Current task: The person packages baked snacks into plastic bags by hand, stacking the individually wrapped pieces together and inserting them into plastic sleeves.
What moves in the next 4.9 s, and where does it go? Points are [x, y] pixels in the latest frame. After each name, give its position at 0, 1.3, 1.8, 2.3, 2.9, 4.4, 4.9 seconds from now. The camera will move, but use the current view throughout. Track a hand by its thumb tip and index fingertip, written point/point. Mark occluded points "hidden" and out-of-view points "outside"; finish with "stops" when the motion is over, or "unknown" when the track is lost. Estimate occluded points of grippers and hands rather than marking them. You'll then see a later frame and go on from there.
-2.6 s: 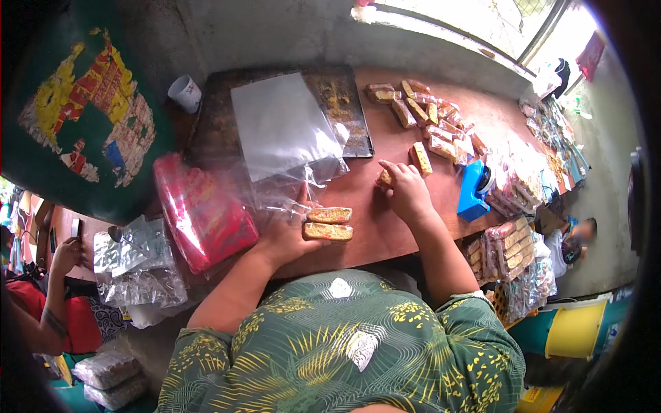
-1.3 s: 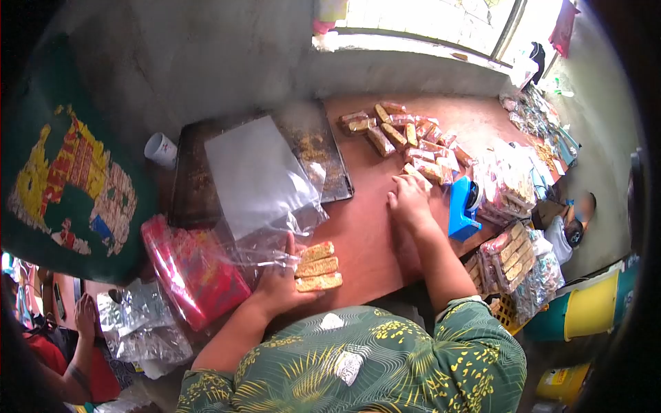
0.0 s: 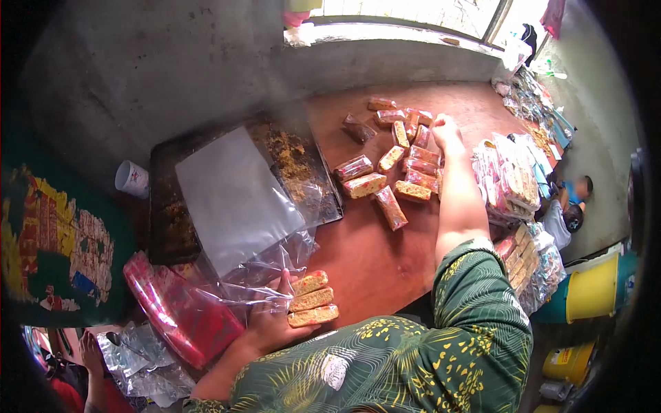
clear plastic bag: [263, 281] [250, 281] [252, 280] [251, 281] [249, 283] [229, 293] [229, 298]
wrapped baked snack bar: [313, 316] [313, 314] [313, 313] [313, 313] [312, 313] [299, 315] [301, 318]
wrapped baked snack bar: [311, 299] [311, 298] [310, 298] [309, 298] [310, 298] [293, 300] [294, 303]
wrapped baked snack bar: [309, 283] [308, 282] [308, 282] [308, 282] [308, 281] [287, 285] [289, 288]
wrapped baked snack bar: [365, 185] [365, 185] [365, 185] [365, 185] [365, 185] [364, 249] [358, 263]
wrapped baked snack bar: hidden [413, 180] [370, 223] [346, 250] [395, 208] [420, 254] [420, 254]
left hand: [316, 329]/[282, 269] [316, 326]/[284, 268] [315, 326]/[285, 269] [314, 325]/[285, 270] [316, 326]/[288, 269] [301, 320]/[249, 277] [304, 323]/[255, 279]
right hand: [432, 126]/[436, 119] [411, 183]/[408, 173] [373, 226]/[374, 212] [345, 250]/[351, 236] [404, 206]/[396, 194] [379, 259]/[378, 238] [368, 277]/[368, 259]

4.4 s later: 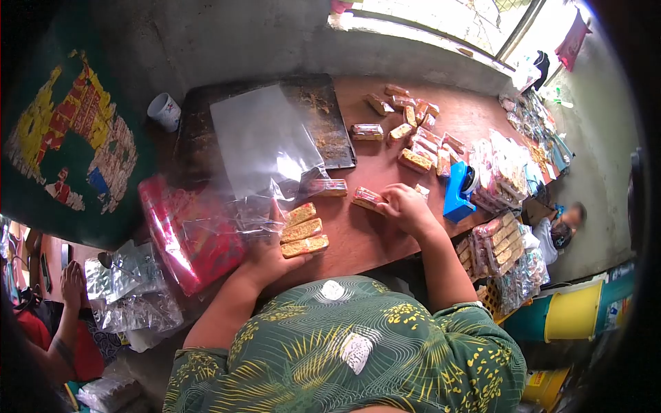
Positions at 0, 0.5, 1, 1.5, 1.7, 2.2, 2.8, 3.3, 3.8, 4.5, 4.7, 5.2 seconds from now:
clear plastic bag: [243, 215] [243, 217] [253, 214] [256, 213] [255, 214] [256, 219] [314, 199] [313, 199] [313, 195] [288, 148] [273, 105] [354, 136]
wrapped baked snack bar: [305, 246] [307, 247] [307, 248] [313, 249] [313, 248] [319, 248] [362, 256] [358, 254] [352, 254] [342, 237] [397, 213] [429, 251]
wrapped baked snack bar: [302, 230] [304, 231] [304, 232] [310, 232] [310, 232] [315, 231] [362, 243] [358, 240] [351, 241] [344, 223] [384, 211] [413, 245]
wrapped baked snack bar: [299, 215] [301, 216] [303, 216] [308, 216] [308, 216] [313, 215] [365, 229] [361, 226] [352, 229] [345, 212] [374, 208] [399, 239]
wrapped baked snack bar: [369, 199] [364, 207] [380, 200] [405, 197] [405, 197] [400, 194] [368, 214] [362, 211] [359, 216] [348, 201] [365, 206] [386, 235]
wrapped baked snack bar: [420, 193] [420, 193] [420, 193] [420, 181] [421, 182] [412, 188] [373, 204] [366, 202] [362, 208] [356, 195] [362, 209] [379, 236]
left hand: [304, 255]/[267, 200] [306, 257]/[274, 199] [306, 262]/[273, 201] [313, 262]/[284, 202] [313, 262]/[284, 201] [319, 258]/[292, 201] [365, 270]/[354, 204] [355, 265]/[344, 196] [348, 264]/[339, 197] [324, 190]/[320, 158] [284, 177]/[313, 167] [312, 179]/[318, 165]
right hand: [381, 210]/[382, 192] [371, 221]/[373, 202] [379, 218]/[389, 201] [421, 192]/[428, 179] [421, 194]/[432, 185] [402, 199]/[419, 188] [402, 196]/[376, 187] [379, 211]/[366, 200] [353, 268]/[353, 216] [344, 252]/[354, 200] [406, 227]/[374, 193] [420, 270]/[397, 227]

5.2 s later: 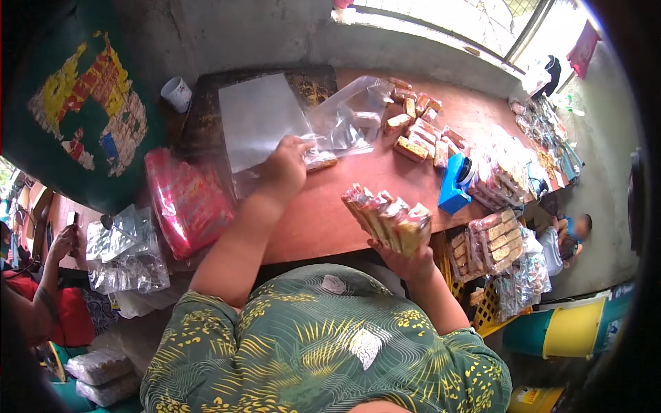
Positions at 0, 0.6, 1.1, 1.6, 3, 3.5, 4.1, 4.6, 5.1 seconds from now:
clear plastic bag: [346, 117] [362, 168] [365, 187] [363, 190] [315, 204] [306, 204] [298, 205] [277, 203] [266, 192]
wrapped baked snack bar: [413, 231] [382, 237] [422, 229] [418, 217] [320, 225] [298, 231] [270, 228] [245, 208] [231, 190]
wrapped baked snack bar: [397, 223] [379, 224] [411, 219] [413, 204] [326, 211] [310, 217] [280, 214] [259, 199] [249, 183]
wrapped baked snack bar: [382, 216] [374, 214] [400, 210] [408, 192] [330, 199] [316, 205] [286, 201] [271, 189] [263, 179]
wrapped baked snack bar: [369, 211] [370, 204] [391, 201] [405, 182] [338, 187] [323, 192] [293, 188] [283, 180] [277, 176]
wrapped baked snack bar: [356, 205] [366, 194] [381, 192] [401, 172] [346, 177] [331, 180] [300, 177] [294, 173] [291, 173]
wrapped baked snack bar: [319, 161] [319, 161] [319, 161] [319, 161] [319, 161] [319, 161] [319, 161] [319, 161] [353, 175]
left hand: [304, 156]/[310, 143] [354, 212]/[362, 185] [365, 239]/[378, 224] [364, 240]/[380, 221] [365, 273]/[396, 241] [342, 248]/[357, 222] [309, 261]/[330, 223] [275, 242]/[292, 219] [297, 210]/[302, 196]
right hand: [401, 248]/[383, 206] [374, 255]/[380, 207] [418, 245]/[405, 206] [408, 227]/[424, 192] [339, 223]/[346, 191] [325, 233]/[328, 203] [302, 235]/[294, 212] [321, 236]/[307, 219] [347, 183]/[354, 165]

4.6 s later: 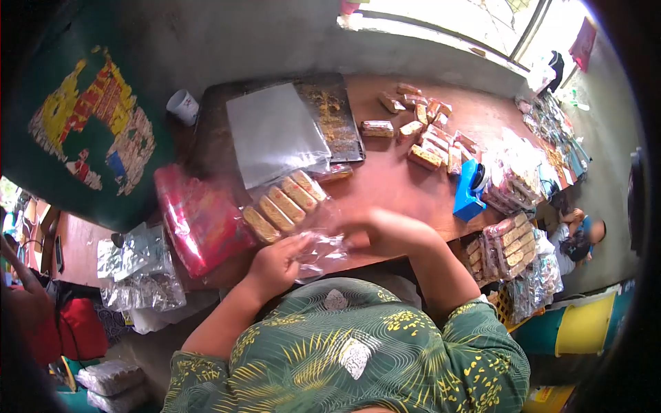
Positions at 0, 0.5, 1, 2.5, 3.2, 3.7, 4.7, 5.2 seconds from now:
clear plastic bag: [292, 217] [281, 209] [278, 205] stops
wrapped baked snack bar: [260, 225] [246, 207] stops
wrapped baked snack bar: [275, 215] [263, 202] stops
wrapped baked snack bar: [333, 173] [370, 187] [376, 185] [370, 223] [383, 233] [374, 226] stops
wrapped baked snack bar: [377, 128] [377, 128] [378, 133] [371, 209] [372, 215] stops
wrapped baked snack bar: [424, 157] [424, 157] [424, 157] [374, 199] [372, 206] [371, 202] [374, 202] [377, 205]
wrapped baked snack bar: [434, 149] [434, 149] [434, 149] [428, 154] [425, 155] [416, 147] [392, 159] [401, 174]
wrapped baked snack bar: hidden [432, 124] [432, 124] [432, 124] [432, 124] [432, 124] [432, 124] [409, 151]
left hand: [293, 259]/[310, 235] [317, 229]/[321, 214] [363, 229]/[373, 220] [365, 236]/[361, 183] [371, 232]/[364, 193] [366, 237]/[366, 192] [371, 240]/[367, 189] [369, 243]/[368, 190]
right hand: [342, 254]/[327, 238] [363, 196]/[370, 177] [387, 144]/[386, 131] [427, 167]/[428, 151] [394, 246]/[395, 235] [415, 153]/[416, 131] [397, 175]/[401, 164] [410, 177]/[419, 166]

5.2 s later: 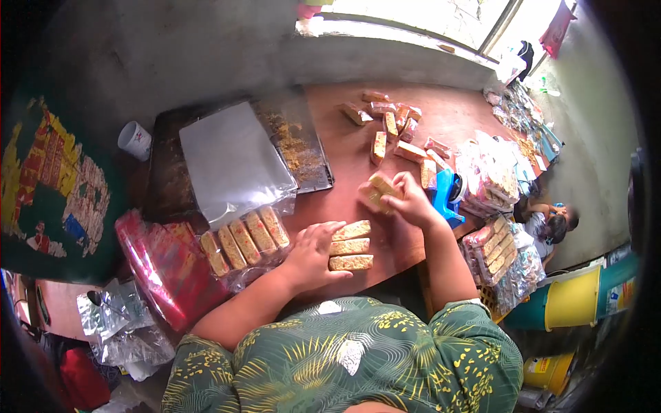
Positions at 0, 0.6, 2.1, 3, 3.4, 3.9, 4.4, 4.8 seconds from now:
clear plastic bag: [247, 249] [247, 249] [254, 261] [294, 251] [299, 254] [296, 257] [278, 290] [293, 284]
wrapped baked snack bar: [214, 253] [214, 253] [214, 253] [255, 263] [254, 263] [251, 253] [324, 295] [336, 305]
wrapped baked snack bar: [230, 248] [230, 248] [230, 248] [263, 247] [264, 248] [261, 241] [316, 282] [333, 292]
wrapped baked snack bar: [246, 242] [246, 242] [246, 242] [270, 233] [272, 236] [269, 230] [305, 271] [329, 277]
wrapped baked snack bar: [260, 233] [260, 233] [260, 233] [279, 220] [279, 223] [278, 218] [294, 259] [325, 262]
wrapped baked snack bar: [274, 226] [274, 226] [274, 226] [286, 209] [288, 212] [285, 208] [285, 246] [320, 246]
wrapped baked snack bar: [351, 262] [345, 272] [306, 306] [297, 277] [314, 297] [293, 288] [285, 331] [287, 323]
wrapped baked snack bar: [350, 246] [351, 259] [304, 289] [305, 263] [309, 277] [301, 276] [277, 319] [284, 307]
wrapped baked snack bar: [351, 230] [351, 246] [301, 277] [313, 250] [313, 263] [307, 263] [268, 308] [279, 292]
wrapped baked snack bar: [374, 197] [353, 236] [297, 279] [318, 242] [319, 259] [312, 258] [259, 306] [274, 284]
wrapped baked snack bar: [386, 187] [369, 271] [265, 399] [311, 296] [312, 332] [314, 312] [253, 374] [271, 319]
left hand: [348, 276]/[342, 223] [349, 282]/[340, 217] [273, 324]/[274, 294] [329, 323]/[337, 289] [318, 311]/[308, 275] [284, 291]/[265, 274] [249, 270]/[263, 262] [262, 257]/[268, 251]
right hand: [384, 198]/[392, 184] [352, 269]/[359, 219] [309, 317]/[312, 276] [317, 291]/[321, 251] [326, 307]/[332, 299] [323, 315]/[315, 278] [336, 310]/[320, 285] [324, 244]/[326, 246]

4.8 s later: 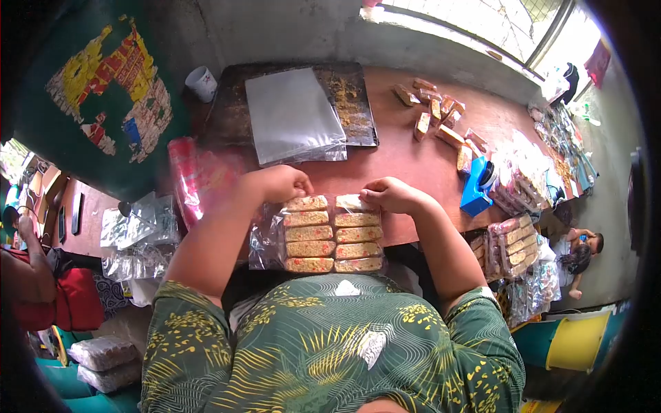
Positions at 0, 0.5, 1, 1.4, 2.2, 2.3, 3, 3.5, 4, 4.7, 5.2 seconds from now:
clear plastic bag: [322, 234] [323, 230] [337, 217] [340, 199] [337, 209] [337, 210] [338, 207] stops
wrapped baked snack bar: [358, 265] [357, 263] [366, 253] [376, 175] [372, 179] [372, 179] [372, 179] [372, 176] [374, 179] [373, 173] [374, 173]
wrapped baked snack bar: [358, 251] [357, 249] [368, 240] [376, 184] [372, 191] [372, 191] [373, 190] [373, 188] [372, 191] [373, 185] [375, 184]
wrapped baked snack bar: [357, 235] [357, 232] [369, 225] [376, 195] [371, 206] [371, 207] [372, 205] [372, 202] [370, 205] [373, 199] [374, 199]
wrapped baked snack bar: [357, 220] [357, 217] [371, 210] [376, 208] [370, 222] [369, 222] [371, 220] [371, 217] [366, 219] [373, 214] [374, 213]
wrapped baked snack bar: [355, 203] [357, 201] [375, 195] [376, 223] [368, 237] [368, 238] [370, 234] [370, 232] [361, 233] [368, 228] [369, 229]
wrapped baked snack bar: [309, 265] [307, 260] [319, 249] [331, 169] stops
wrapped baked snack bar: [310, 249] [310, 243] [322, 233] [331, 181] [328, 189] stops
wrapped baked snack bar: [309, 233] [309, 227] [322, 219] [329, 194] [325, 203] [325, 204] [326, 202] [325, 201] [323, 198] [327, 200] [328, 202]
wrapped baked snack bar: [307, 219] [309, 212] [321, 204] [326, 208] [322, 217] [322, 217] [322, 217] [323, 214] [320, 212] [325, 213] [326, 214]
wrapped baked snack bar: [307, 203] [310, 196] [321, 189] [326, 222] [321, 233] [321, 233] [321, 232] [321, 230] [318, 228] [327, 227] [339, 232]
left hand: [302, 194]/[307, 192] [304, 185]/[296, 185] [312, 165]/[309, 171] [310, 228]/[298, 227] [303, 245]/[297, 241] [302, 245]/[296, 240] [303, 242]/[295, 239] [303, 232]/[294, 232] [297, 230]/[293, 229] [304, 234]/[301, 232] [338, 249]/[344, 243]
right hand: [360, 195]/[362, 200] [362, 193]/[366, 194] [384, 179]/[389, 185] [384, 244]/[397, 239] [381, 259]/[377, 253] [383, 262]/[379, 256] [391, 254]/[392, 250] [393, 251]/[390, 248] [384, 256]/[381, 251] [391, 241]/[393, 241] [391, 240]/[395, 241]

